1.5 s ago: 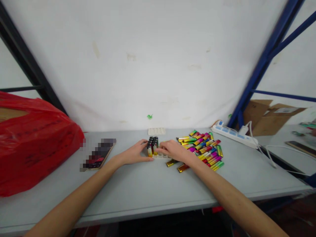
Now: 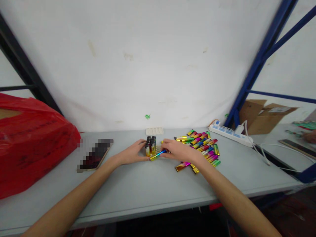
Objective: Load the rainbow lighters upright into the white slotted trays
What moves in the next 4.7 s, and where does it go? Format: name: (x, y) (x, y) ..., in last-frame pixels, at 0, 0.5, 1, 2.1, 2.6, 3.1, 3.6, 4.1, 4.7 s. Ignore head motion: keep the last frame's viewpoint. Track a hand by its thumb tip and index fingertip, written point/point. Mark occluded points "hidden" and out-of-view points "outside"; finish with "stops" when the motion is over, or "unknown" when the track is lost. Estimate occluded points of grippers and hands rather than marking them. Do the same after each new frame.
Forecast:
blue and gold lighter: (158, 155) (166, 138) (167, 142) (155, 148) (154, 150) stops
left hand: (152, 159)/(152, 145) (152, 159)/(152, 145) (152, 159)/(152, 145) (152, 160)/(153, 144) (152, 159)/(153, 145) (152, 160)/(153, 145) (133, 139)/(129, 132) (139, 150)/(143, 141) (148, 160)/(153, 144)
right hand: (160, 156)/(162, 154) (165, 130)/(166, 135) (162, 131)/(165, 145) (154, 144)/(158, 146) (152, 149)/(155, 149) (152, 151)/(154, 150) (152, 151)/(154, 148) (151, 151)/(155, 149) (151, 152)/(156, 151)

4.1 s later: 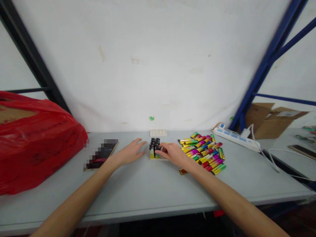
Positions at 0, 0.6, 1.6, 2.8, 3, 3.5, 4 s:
green and gold lighter: hidden hidden (171, 145) (174, 140) (175, 140) (171, 139) (165, 145)
left hand: (143, 152)/(146, 143) (152, 162)/(156, 146) (158, 160)/(158, 146) stops
right hand: (155, 153)/(158, 151) (155, 154)/(160, 153) (173, 147)/(173, 145) (166, 137)/(175, 144) (167, 138)/(175, 145) (165, 138)/(169, 145) (163, 143)/(166, 146)

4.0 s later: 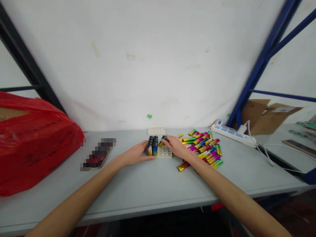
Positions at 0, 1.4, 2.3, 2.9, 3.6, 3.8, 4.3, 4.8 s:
silver and gold lighter: hidden (174, 129) (171, 137) (165, 141) (161, 144) stops
silver and gold lighter: hidden hidden hidden hidden hidden hidden (187, 141) (176, 131)
right hand: (161, 140)/(164, 143) (172, 132)/(172, 131) (169, 130)/(170, 141) (163, 138)/(165, 141) (160, 141)/(164, 143) (170, 137)/(170, 138) (182, 146)/(179, 143) (176, 132)/(175, 132)

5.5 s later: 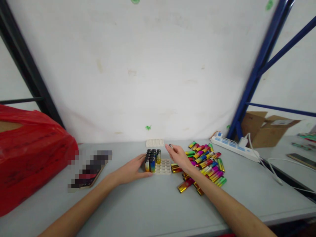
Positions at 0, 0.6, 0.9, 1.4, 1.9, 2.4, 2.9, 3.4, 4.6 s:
silver and gold lighter: (172, 147) (168, 150) (164, 160) (159, 162) stops
blue and gold lighter: hidden hidden hidden hidden (178, 166) (177, 159) (169, 148) (172, 151) (164, 161)
right hand: (165, 145)/(172, 154) (163, 149)/(168, 157) (161, 155)/(168, 161) (156, 161)/(162, 161) (176, 169)/(175, 166) (174, 158)/(173, 160) (171, 150)/(168, 142) (167, 151)/(169, 147) (161, 157)/(168, 162)

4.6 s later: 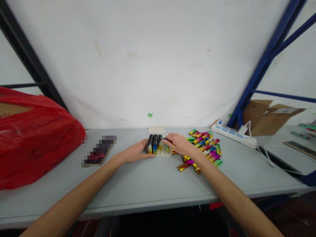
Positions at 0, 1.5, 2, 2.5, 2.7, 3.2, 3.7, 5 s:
red and gold lighter: (176, 152) (177, 150) (173, 132) (170, 134) (173, 133) (172, 137) (167, 138) (160, 149)
right hand: (161, 141)/(168, 146) (176, 153)/(173, 150) (173, 132)/(177, 132) (168, 133)/(168, 131) (168, 130)/(169, 132) (165, 135)/(171, 143) (163, 137)/(166, 142) (171, 134)/(175, 140)

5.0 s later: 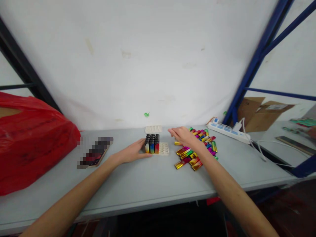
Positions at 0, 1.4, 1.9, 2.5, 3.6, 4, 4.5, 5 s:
green and gold lighter: hidden (167, 131) (171, 132) (168, 137) (162, 141) stops
magenta and gold lighter: hidden hidden hidden hidden hidden (174, 139) (171, 140) (171, 130)
right hand: (168, 133)/(172, 139) (167, 133)/(168, 127) (164, 132)/(169, 137) (163, 136)/(169, 143) (159, 140)/(164, 143) (173, 138)/(169, 137) (173, 142)/(173, 140) (170, 128)/(172, 131)

